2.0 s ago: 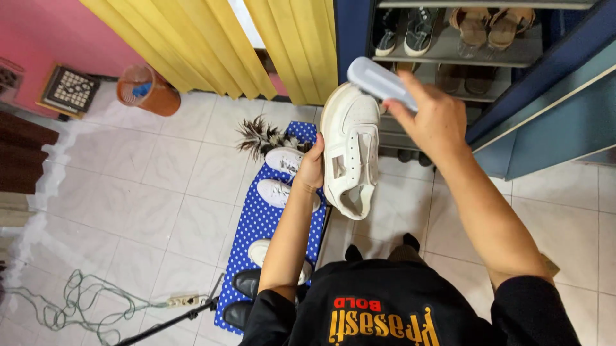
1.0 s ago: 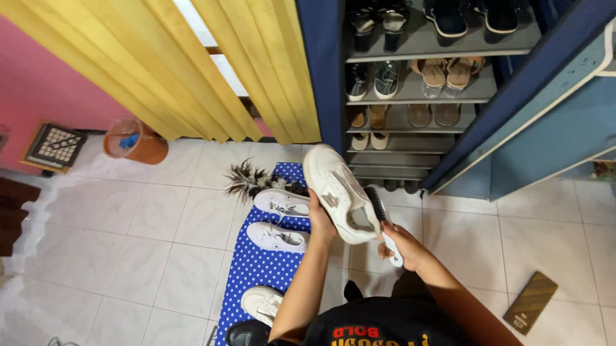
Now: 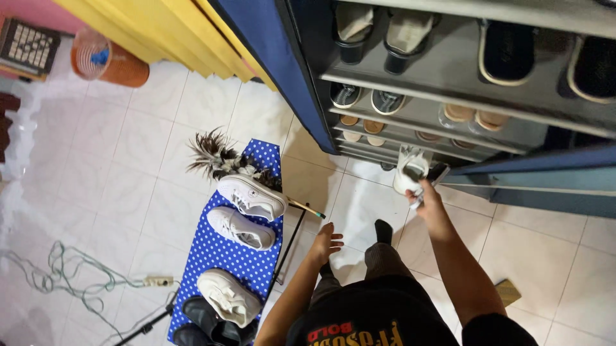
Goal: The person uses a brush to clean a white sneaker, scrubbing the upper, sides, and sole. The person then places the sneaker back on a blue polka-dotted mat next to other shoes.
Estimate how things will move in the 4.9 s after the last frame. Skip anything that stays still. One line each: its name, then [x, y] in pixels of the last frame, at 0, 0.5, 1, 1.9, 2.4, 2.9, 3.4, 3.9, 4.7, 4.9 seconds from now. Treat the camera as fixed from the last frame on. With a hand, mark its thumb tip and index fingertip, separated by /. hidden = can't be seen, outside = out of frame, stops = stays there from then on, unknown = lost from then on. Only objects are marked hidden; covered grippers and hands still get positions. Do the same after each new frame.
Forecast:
cream-white strap sneaker: [410, 173] [409, 155] [405, 175] stops
cream-white strap sneaker: [229, 296] [229, 296] [229, 296] [229, 296] [248, 278] [239, 279] [238, 285] [234, 295] [242, 294] [243, 293]
grey-white shoe brush: [429, 185] [423, 172] [409, 205] [264, 269] [249, 320] [213, 344] outside [220, 330] [222, 318] [208, 298]
left hand: [332, 225]/[332, 222] [316, 244]/[318, 240] [302, 259]/[304, 255] [246, 292]/[251, 282] [215, 294]/[244, 271] [205, 295]/[232, 272] [204, 299]/[234, 277] [200, 304]/[223, 281] [207, 302]/[234, 280] [208, 301]/[236, 280]
right hand: [420, 178]/[416, 183] [431, 150]/[423, 153] [395, 203]/[396, 205] [274, 273]/[270, 265] [264, 320]/[246, 312] outside/[202, 326] outside/[203, 345] [240, 344]/[216, 331] [236, 321]/[215, 305] [224, 309]/[206, 288]

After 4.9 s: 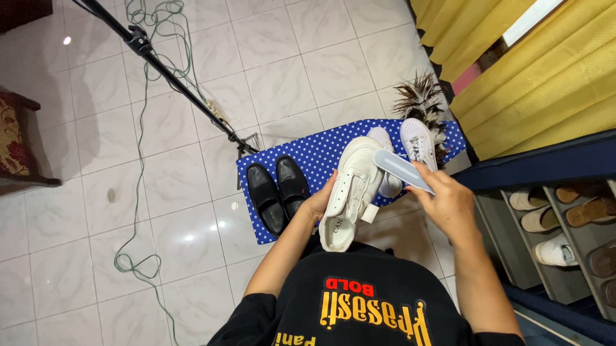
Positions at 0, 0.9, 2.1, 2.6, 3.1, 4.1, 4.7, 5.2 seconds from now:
cream-white strap sneaker: [351, 192] [354, 189] [382, 208] [428, 262] [459, 284] [499, 288] [478, 285] [430, 250]
grey-white shoe brush: [404, 171] [380, 195] [405, 212] [436, 204] [423, 241] [450, 254] [448, 244] [427, 258]
left hand: [335, 169]/[363, 179] [342, 171]/[353, 177] [358, 178]/[362, 164] [374, 206]/[380, 199] [382, 208]/[400, 211] [401, 197]/[415, 192] [400, 197]/[413, 189] [386, 195]/[398, 188]
right hand: [407, 190]/[413, 163] [392, 203]/[395, 177] [411, 226]/[417, 200] [439, 224]/[442, 196] [427, 257]/[436, 228] [448, 278]/[456, 246] [451, 262]/[471, 239] [427, 280]/[439, 250]

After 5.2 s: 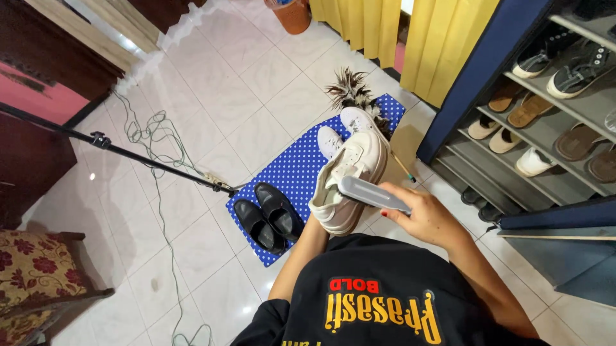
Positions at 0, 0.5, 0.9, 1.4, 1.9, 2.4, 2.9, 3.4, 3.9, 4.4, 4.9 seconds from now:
cream-white strap sneaker: [348, 179] [340, 175] [331, 169] [329, 161] [361, 158] [387, 161] [379, 164] [376, 163] [375, 166] [384, 155] [378, 155]
grey-white shoe brush: [373, 194] [374, 185] [373, 179] [364, 184] [399, 170] [413, 180] [412, 161] [396, 178] [400, 179] [406, 169] [428, 153]
left hand: [342, 170]/[352, 160] [347, 172]/[352, 164] [341, 159]/[346, 149] [311, 150]/[343, 144] [359, 149]/[374, 142] [378, 146]/[398, 142] [378, 150]/[397, 148] [364, 153]/[382, 148] [361, 154]/[380, 148] [368, 143]/[391, 140] [361, 137]/[383, 134]
right hand: [382, 211]/[381, 184] [380, 202]/[376, 179] [382, 193]/[376, 172] [374, 194]/[365, 176] [409, 179]/[399, 153] [421, 183]/[413, 165] [417, 169]/[411, 148] [408, 179]/[401, 157] [415, 185]/[400, 164] [425, 175]/[412, 154] [438, 164]/[429, 142]

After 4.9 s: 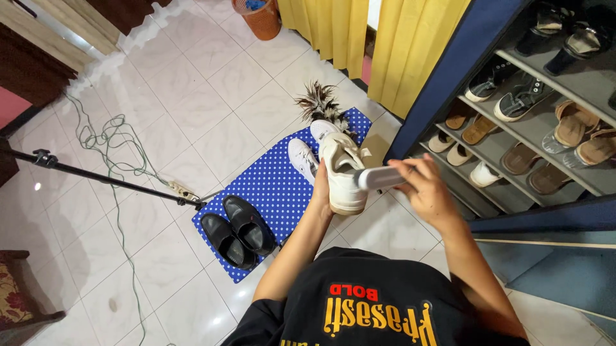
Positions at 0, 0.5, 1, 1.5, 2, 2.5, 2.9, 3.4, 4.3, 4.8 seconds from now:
cream-white strap sneaker: [344, 173] [326, 169] [327, 162] [314, 148] [359, 159] [370, 190] [369, 191] [366, 185] [361, 194] [358, 202]
grey-white shoe brush: [387, 177] [385, 183] [362, 201] [377, 186] [378, 214] [391, 192] [394, 169] [387, 166] [409, 149] [399, 165]
left hand: [327, 155]/[348, 152] [309, 161]/[320, 154] [304, 156]/[310, 148] [296, 149]/[283, 143] [348, 153]/[347, 147] [349, 167]/[365, 168] [366, 184]/[361, 167] [365, 181]/[358, 160] [352, 194]/[356, 168] [350, 200]/[357, 169]
right hand: [397, 187]/[387, 167] [398, 194]/[395, 168] [370, 216]/[366, 190] [382, 201]/[383, 173] [392, 230]/[381, 201] [397, 219]/[392, 191] [400, 185]/[409, 156] [398, 180]/[402, 151] [408, 165]/[421, 142] [405, 183]/[418, 156]

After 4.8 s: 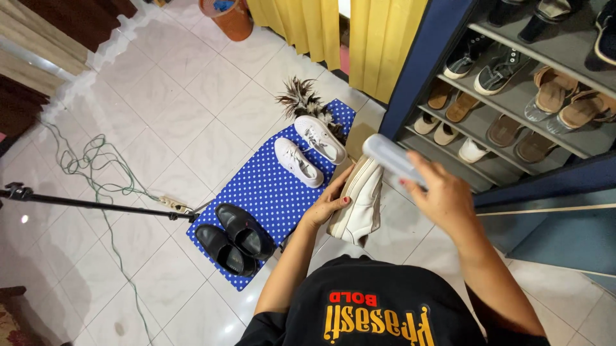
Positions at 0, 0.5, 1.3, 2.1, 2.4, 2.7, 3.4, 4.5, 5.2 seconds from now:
cream-white strap sneaker: [358, 200] [363, 204] [346, 182] [343, 177] [344, 170] [343, 159] [348, 161] [333, 153] [354, 163]
grey-white shoe brush: [395, 160] [405, 154] [399, 128] [395, 170] [407, 151] [377, 199] [391, 167] [390, 187] [373, 215]
left hand: [350, 200]/[353, 166] [364, 216]/[360, 172] [327, 165]/[352, 151] [323, 172]/[336, 159] [318, 179]/[328, 165] [321, 180]/[328, 167] [359, 156]/[361, 144] [305, 141]/[331, 132] [338, 156]/[336, 155]
right hand: [403, 177]/[413, 148] [417, 171]/[422, 146] [409, 143]/[408, 124] [403, 181]/[412, 153] [414, 169]/[425, 145] [386, 218]/[381, 188] [402, 185]/[403, 162] [394, 194]/[394, 181] [390, 223]/[378, 201]

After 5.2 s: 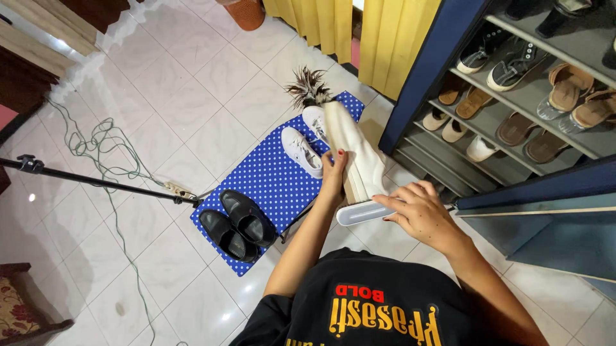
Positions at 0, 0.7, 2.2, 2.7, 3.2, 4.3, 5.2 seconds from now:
cream-white strap sneaker: [354, 159] [364, 168] [359, 194] [346, 184] [345, 171] [353, 159] [361, 170]
grey-white shoe brush: [371, 210] [367, 214] [380, 159] [394, 146] [380, 164] [360, 187] [355, 227]
left hand: [339, 150]/[337, 151] [338, 155]/[346, 155] [350, 194]/[353, 168] [326, 170]/[346, 166] [322, 160]/[341, 149] [333, 168]/[354, 167] [345, 169]/[366, 175]
right hand: [387, 219]/[376, 197] [386, 218]/[377, 194] [390, 177]/[398, 149] [396, 168]/[408, 148] [380, 188]/[361, 185] [350, 209]/[376, 174] [361, 221]/[375, 214]

